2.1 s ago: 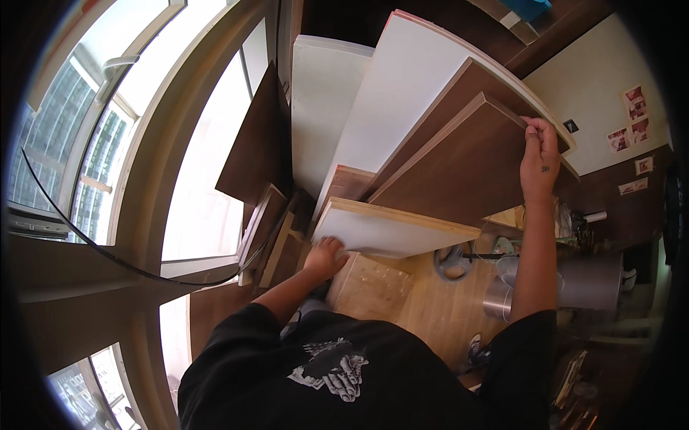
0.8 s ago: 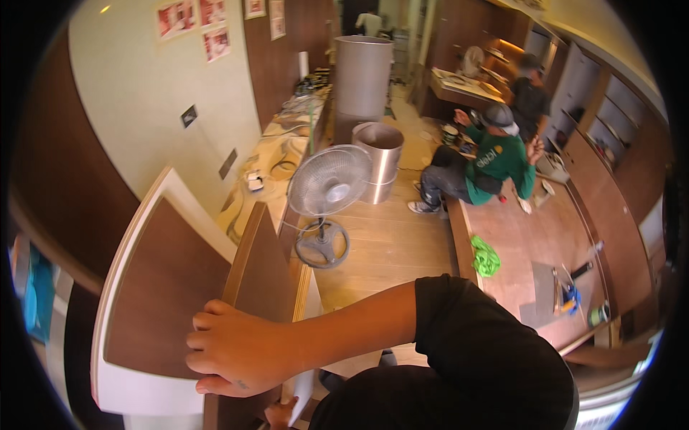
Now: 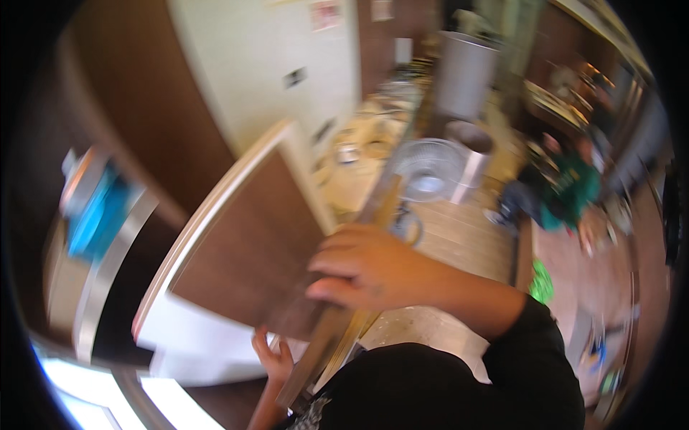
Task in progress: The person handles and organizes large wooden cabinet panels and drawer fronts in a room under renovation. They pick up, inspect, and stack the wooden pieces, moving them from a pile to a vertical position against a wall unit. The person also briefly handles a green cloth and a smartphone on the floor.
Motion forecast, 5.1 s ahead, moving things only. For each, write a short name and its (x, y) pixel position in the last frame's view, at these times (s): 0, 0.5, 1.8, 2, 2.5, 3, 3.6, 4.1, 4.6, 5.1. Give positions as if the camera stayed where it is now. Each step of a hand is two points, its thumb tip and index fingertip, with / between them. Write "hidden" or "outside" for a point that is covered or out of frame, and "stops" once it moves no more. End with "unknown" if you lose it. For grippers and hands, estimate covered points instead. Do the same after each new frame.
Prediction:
long brown wood-grain panel with beige back: (258, 253) (277, 257) (293, 265) (297, 266) (291, 265) (286, 268) (302, 281) (304, 281) (301, 283) (285, 282)
brown wood-grain panel with white back: (334, 317) (337, 322) (339, 326) (340, 331) (336, 327) (335, 315) stops
left hand: (283, 339)/(265, 328) (242, 314)/(220, 316) (267, 318)/(262, 316) (266, 317)/(263, 315) (264, 319)/(261, 317) (265, 320)/(263, 320) (281, 325)/(274, 323) (281, 326)/(274, 320) (238, 339)/(219, 324) (203, 331)/(201, 319)
right hand: (317, 292)/(326, 272) (316, 274)/(314, 256) (321, 247)/(322, 237) (321, 254)/(320, 243) (309, 257)/(319, 244) (291, 249)/(303, 230) (286, 239)/(270, 205) (280, 247)/(272, 214) (283, 248)/(278, 217) (272, 253)/(272, 222)

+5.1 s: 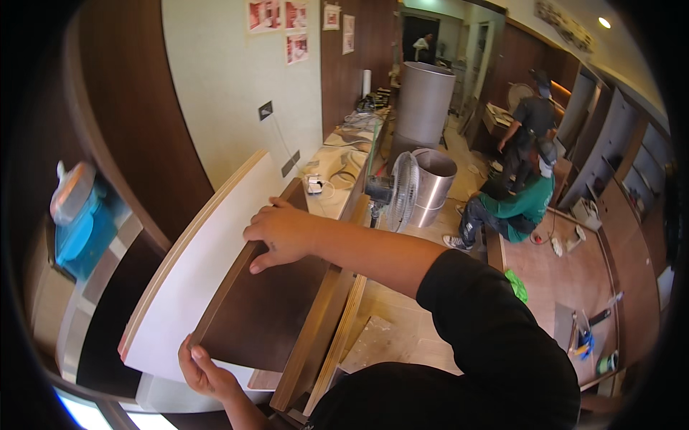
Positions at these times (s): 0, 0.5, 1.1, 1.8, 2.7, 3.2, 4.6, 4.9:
long brown wood-grain panel with beige back: (264, 306) (265, 308) (261, 310) (264, 310) (267, 304) (248, 295) (262, 262) (273, 258)
brown wood-grain panel with white back: (321, 322) (321, 322) (321, 322) (321, 322) (321, 322) (321, 322) (333, 298) (325, 301)
left hand: (191, 349)/(187, 337) (192, 355)/(192, 351) (193, 376)/(195, 365) (272, 369)/(258, 361) outside/(212, 397) (328, 324)/(281, 303) (284, 300)/(269, 319) (261, 302)/(256, 327)
right hand: (257, 271)/(256, 243) (259, 272)/(256, 245) (255, 276)/(255, 247) (257, 278)/(263, 248) (264, 278)/(262, 245) (252, 270)/(240, 235) (280, 221)/(246, 204) (275, 209)/(262, 204)

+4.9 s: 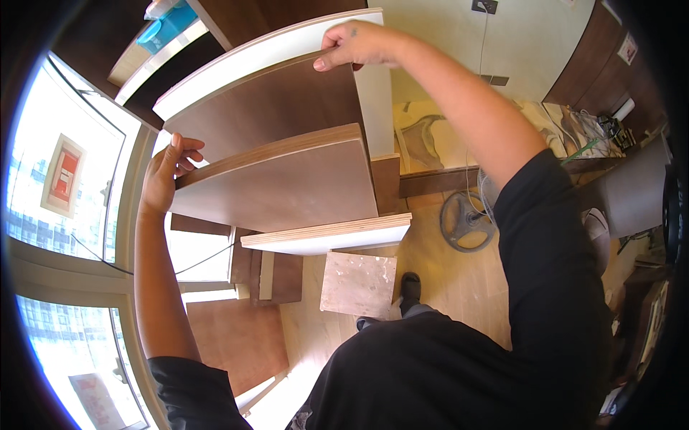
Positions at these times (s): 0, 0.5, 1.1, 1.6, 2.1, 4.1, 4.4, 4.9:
long brown wood-grain panel with beige back: (282, 110) (295, 127) (309, 116) (352, 112) (414, 133) (482, 169) (479, 169) (494, 178)
brown wood-grain panel with white back: (291, 185) (291, 192) (296, 208) (294, 189) (286, 188) (304, 132) (292, 119) (292, 119)
short white panel with plywood edge: (328, 236) (328, 236) (328, 236) (328, 236) (328, 236) (328, 236) (328, 236) (344, 222)
left hand: (177, 130)/(201, 145) (164, 132)/(192, 149) (173, 131)/(190, 153) (175, 131)/(190, 153) (174, 135)/(188, 157) (244, 84)/(215, 73) (325, 204)/(319, 172) (341, 224)/(338, 212)
right hand: (319, 68)/(330, 58) (335, 105)/(334, 108) (346, 87)/(348, 100) (403, 88)/(402, 95) (473, 101)/(468, 107) (569, 227)/(556, 203) (572, 229)/(563, 203) (583, 245)/(577, 220)

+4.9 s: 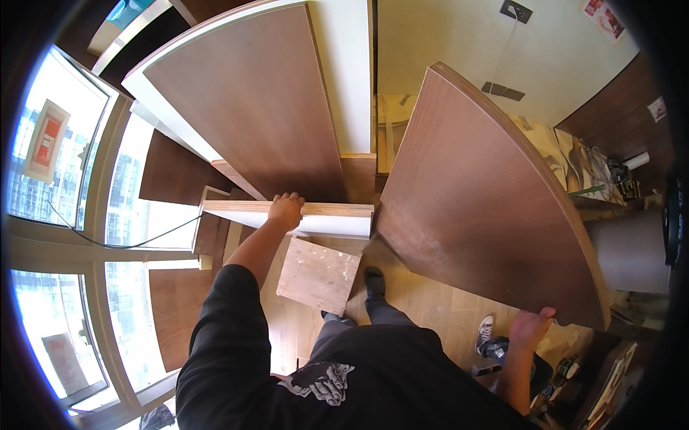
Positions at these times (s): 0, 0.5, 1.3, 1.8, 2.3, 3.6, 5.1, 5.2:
long brown wood-grain panel with beige back: (474, 210) (477, 213) (482, 219) (467, 240) (442, 297) (430, 328) outside outside
short white panel with plywood edge: (301, 218) (307, 206) (310, 207) (274, 235) stops
left hand: (300, 218)/(300, 205) (302, 187)/(304, 179) (307, 205)/(300, 185) (278, 342)/(271, 335) (260, 353)/(258, 350) (363, 151)/(364, 115) (385, 393)/(423, 353) (380, 358)/(410, 332)
right hand: (551, 317)/(554, 282) (546, 326)/(550, 288) (546, 327)/(549, 289) (559, 339)/(590, 315) (584, 333)/(580, 321) (511, 369)/(534, 358) outside outside

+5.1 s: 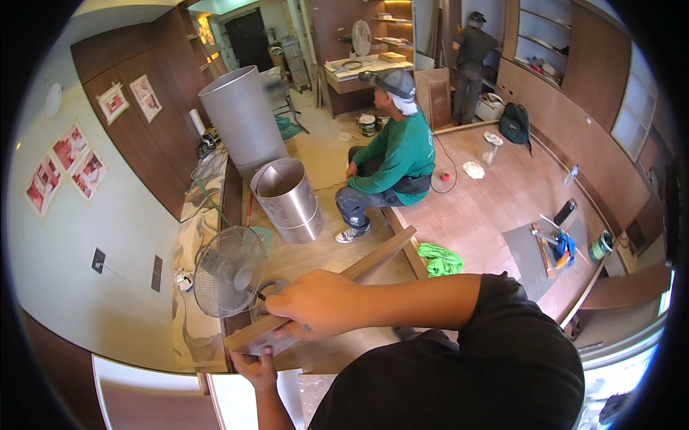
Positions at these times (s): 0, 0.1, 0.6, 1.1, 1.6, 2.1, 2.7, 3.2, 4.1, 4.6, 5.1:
long brown wood-grain panel with beige back: (361, 269) (367, 274) (381, 316) (417, 293) (493, 304) (494, 310) (537, 324) (517, 357) (525, 340) (522, 348) (521, 340)
left hand: (266, 348)/(235, 332) (288, 351)/(263, 337) (304, 356)/(303, 345) (332, 325)/(330, 319) (407, 330)/(400, 323) (469, 323)/(458, 314) (527, 327)/(526, 317) (479, 352)/(492, 335) (537, 299)/(522, 303) (528, 306)/(514, 312) (521, 303)/(507, 306)
right hand: (287, 333)/(291, 312) (305, 333)/(311, 311) (420, 333)/(426, 316) (491, 273)/(493, 262) (565, 275)/(564, 265) (495, 343)/(476, 348) (493, 317)/(477, 304) (488, 344)/(476, 328) (515, 386)/(498, 385) (525, 383)/(511, 387) (530, 371)/(517, 378)

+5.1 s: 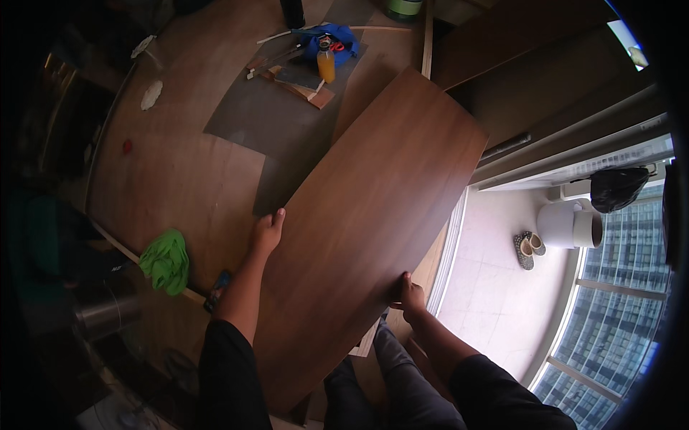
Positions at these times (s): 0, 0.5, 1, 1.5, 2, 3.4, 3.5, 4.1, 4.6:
long brown wood-grain panel with beige back: (355, 231) (350, 244) (347, 246) (342, 249) (339, 254) (325, 272) stops
black smartphone: (220, 288) (220, 288) (220, 288) (220, 288) (220, 288) (220, 291) (222, 290) (221, 289) (191, 308)
left hand: (282, 209)/(274, 224) (289, 214)/(284, 230) (293, 212)/(290, 227) (293, 207)/(291, 222) (247, 289)/(225, 282) (219, 313)/(203, 295) (218, 313)/(204, 286) (213, 314)/(206, 282) (184, 332)/(176, 303)
right hand: (407, 271)/(399, 282) (406, 271)/(396, 287) (409, 268)/(401, 284) (407, 269)/(402, 284) (436, 211)/(432, 218) (393, 403)/(417, 372) (392, 403)/(416, 372) (392, 403)/(416, 371) (398, 406)/(410, 392)

